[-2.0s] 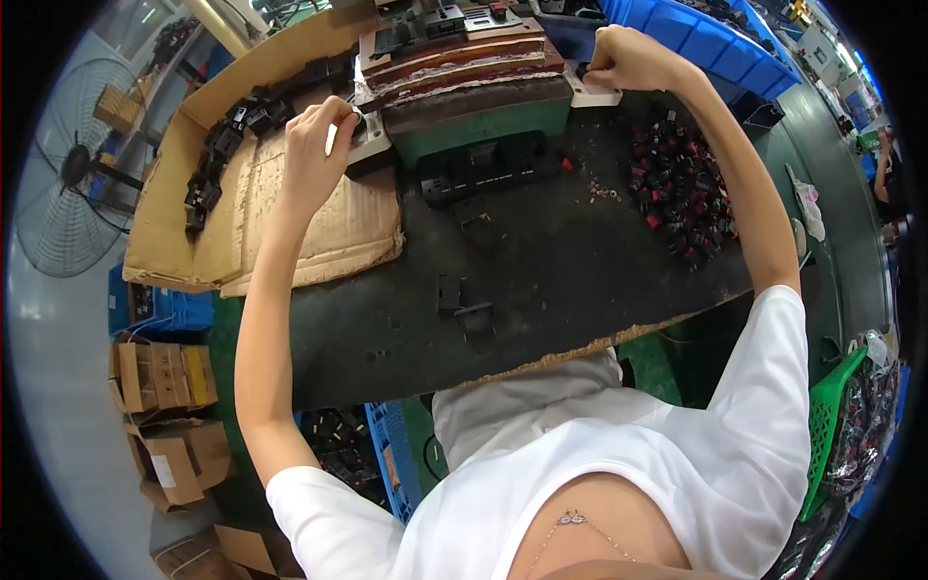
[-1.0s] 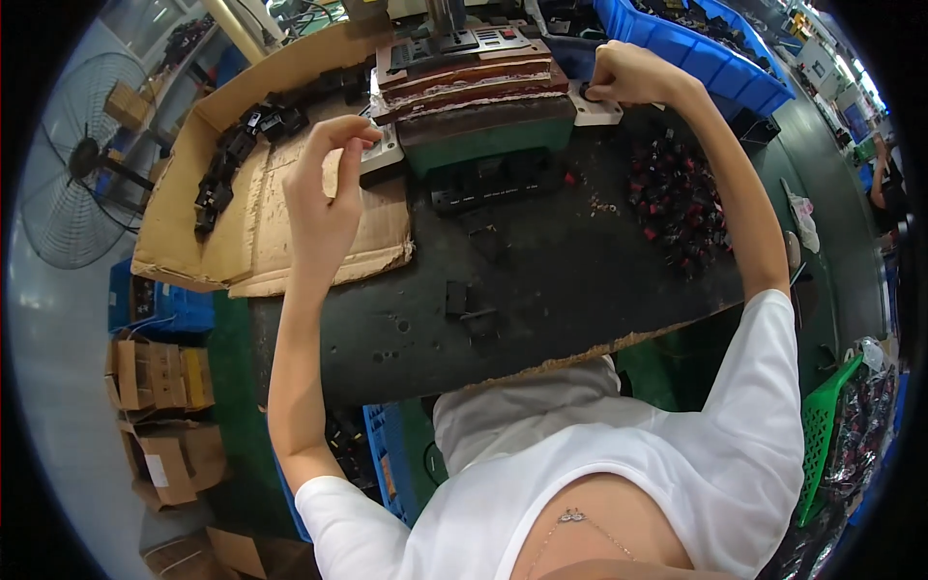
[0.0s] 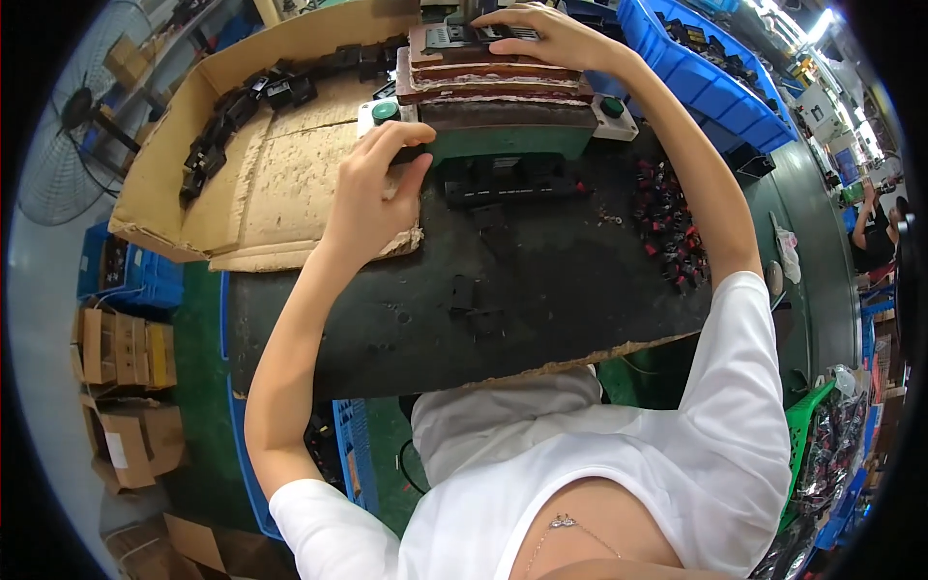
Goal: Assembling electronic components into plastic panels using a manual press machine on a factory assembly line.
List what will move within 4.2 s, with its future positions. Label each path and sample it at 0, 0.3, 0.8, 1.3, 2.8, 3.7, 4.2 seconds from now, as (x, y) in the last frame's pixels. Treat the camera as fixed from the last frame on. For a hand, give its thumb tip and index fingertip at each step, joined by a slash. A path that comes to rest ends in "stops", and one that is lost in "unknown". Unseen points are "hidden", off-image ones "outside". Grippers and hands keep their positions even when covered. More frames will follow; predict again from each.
black plastic panel with red switch: (481, 35) (495, 25) (502, 163) (510, 161) (501, 169) (476, 184) (456, 175)
left hand: (426, 155)/(422, 135) (415, 136)/(402, 117) (458, 188)/(451, 177) (426, 182)/(419, 175) (367, 128)/(416, 181) (477, 208)/(479, 234) (464, 204)/(467, 220)
right hand: (493, 51)/(475, 19) (514, 43)/(494, 2) (552, 162)/(551, 111) (560, 167)/(568, 123) (558, 146)/(553, 164) (556, 165)/(529, 178) (563, 149)/(522, 149)

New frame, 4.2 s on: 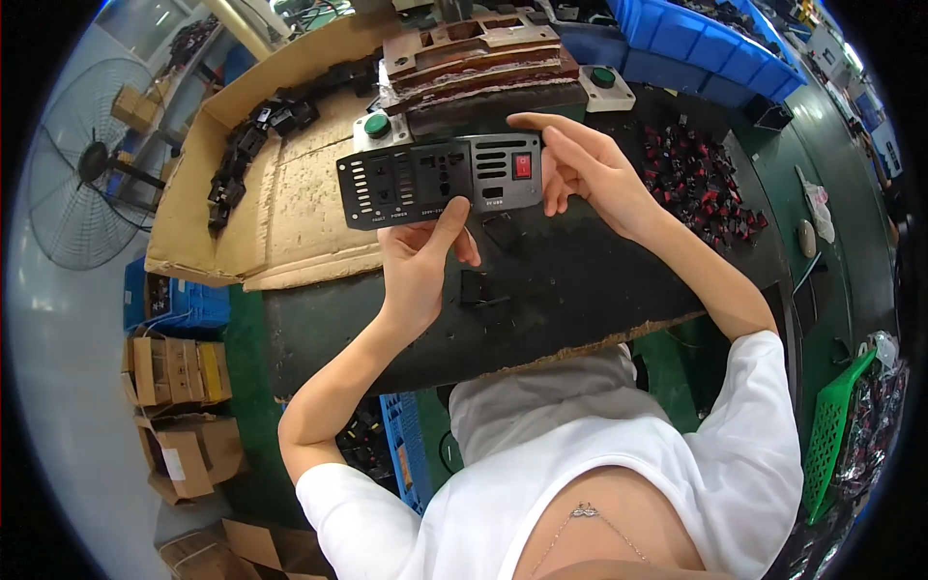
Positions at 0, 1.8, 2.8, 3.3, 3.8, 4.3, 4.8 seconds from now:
black slotted plastic panel: hidden (450, 34) (471, 35) stops
black square power socket: hidden (287, 121) (460, 21) (465, 28) stops
red rocker switch: (586, 166) (586, 166) (586, 166) (586, 166) (597, 180) (599, 205) (602, 199)
small black plastic component: (500, 231) (500, 231) (500, 231) (500, 231) (500, 232) (499, 233) (477, 229)
left hand: (458, 203)/(464, 218) (292, 128)/(274, 107) (457, 28)/(463, 4) (455, 37)/(462, 16) (521, 229)/(497, 198) (505, 257)/(489, 228) (491, 243)/(482, 206)
right hand: (549, 133)/(513, 139) (470, 39)/(477, 32) (620, 98)/(614, 87) (599, 168)/(594, 155) (601, 193)/(597, 174) (611, 220)/(605, 205) (609, 216)/(596, 178)

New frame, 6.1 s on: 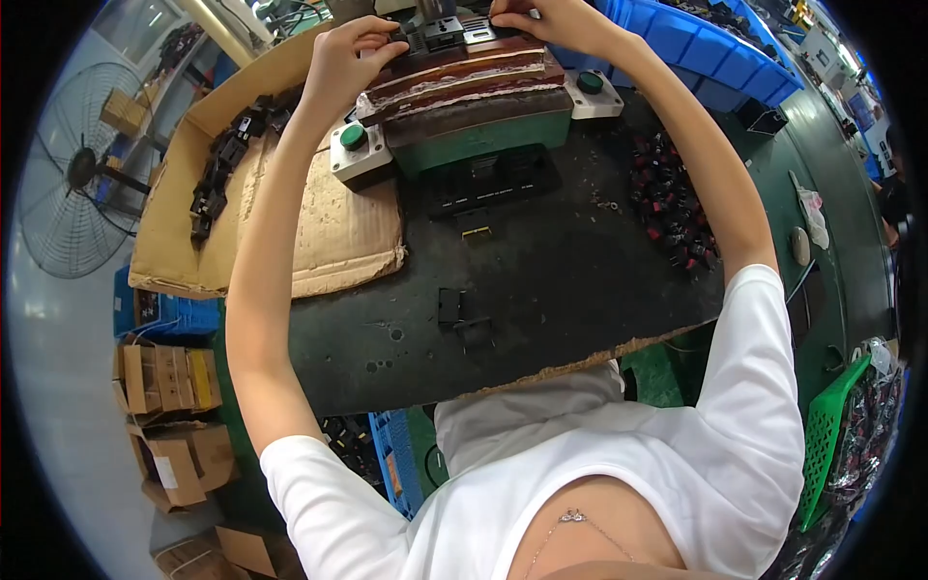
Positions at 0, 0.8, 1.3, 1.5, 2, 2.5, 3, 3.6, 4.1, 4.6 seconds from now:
black slotted plastic panel: (448, 36) (448, 36) (448, 36) (448, 36) (448, 36) (448, 36) (438, 38) (457, 181) (469, 180) (457, 188)
black square power socket: (441, 30) (441, 30) (441, 30) (441, 30) (441, 30) (441, 30) (428, 39) (474, 179) (465, 173) (452, 175)
red rocker switch: (503, 28) (500, 24) (500, 24) (500, 24) (500, 24) (500, 24) hidden hidden (541, 148) (536, 153)
small black plastic component: (397, 39) (405, 46) (405, 46) (405, 46) (405, 46) (405, 46) (410, 100) (420, 189) (397, 191) (389, 194)
left hand: (399, 46)/(393, 24) (343, 88)/(337, 80) (363, 142)/(350, 139) (359, 139)/(348, 138) (361, 139)/(349, 137) (306, 160)/(324, 143) (380, 186)/(376, 169) (407, 205)/(402, 203) (385, 215)/(379, 206) (377, 216)/(374, 208)
right hand: (499, 19)/(502, 13) (580, 45)/(583, 37) (600, 91)/(597, 76) (597, 87)/(611, 89) (593, 84)/(614, 89) (552, 62)/(578, 75) (440, 47)/(431, 22) (495, 216)/(459, 165) (547, 174)/(543, 129) (548, 176)/(542, 134)

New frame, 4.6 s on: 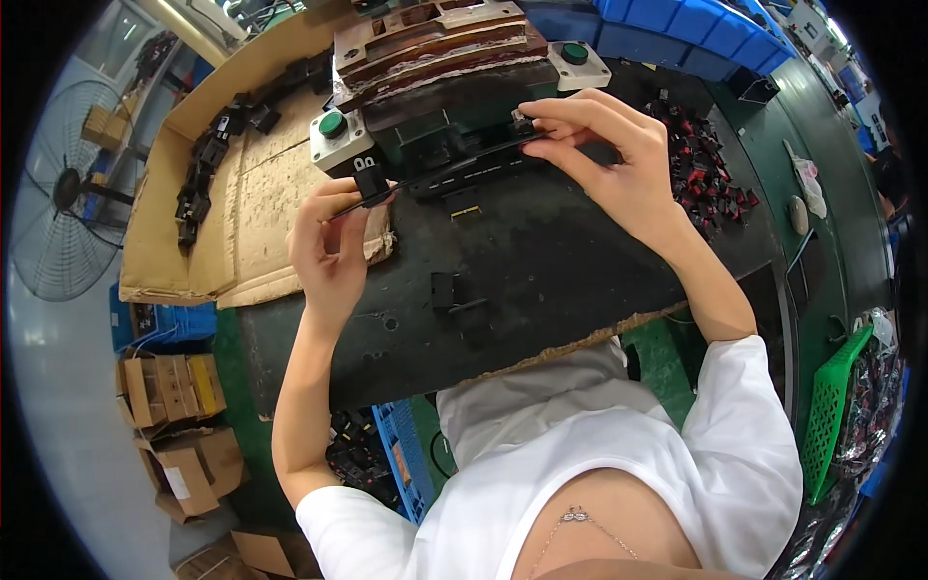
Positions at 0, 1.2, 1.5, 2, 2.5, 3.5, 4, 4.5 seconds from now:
black slotted plastic panel: (442, 168) (454, 190) (449, 161) (415, 197) (266, 196) hidden hidden hidden
black slotted plastic panel: (478, 170) hidden hidden hidden (477, 161) (474, 137) (432, 24) (424, 18)
black square power socket: (435, 155) (449, 182) (441, 152) (418, 190) (266, 186) hidden hidden hidden
red rocker switch: (522, 128) (526, 160) (525, 150) (506, 187) (377, 126) hidden hidden hidden
small black plastic component: (371, 180) (389, 203) (381, 155) (353, 201) (205, 237) hidden hidden hidden
black square power socket: hidden hidden hidden hidden hidden hidden (193, 194) (183, 171)
left hand: (361, 204)/(357, 196) (347, 190)/(370, 157) (352, 186)/(401, 207) (423, 215)/(432, 224) (289, 219)/(296, 204) (202, 195)/(183, 200) (214, 192)/(191, 205) (192, 163)/(171, 178)
right hand: (536, 150)/(527, 107) (526, 140)/(520, 149) (529, 125)/(516, 129) (509, 162)/(496, 162) (542, 166)/(518, 151) (496, 147)/(468, 136) (439, 23)/(422, 7) (460, 15)/outside

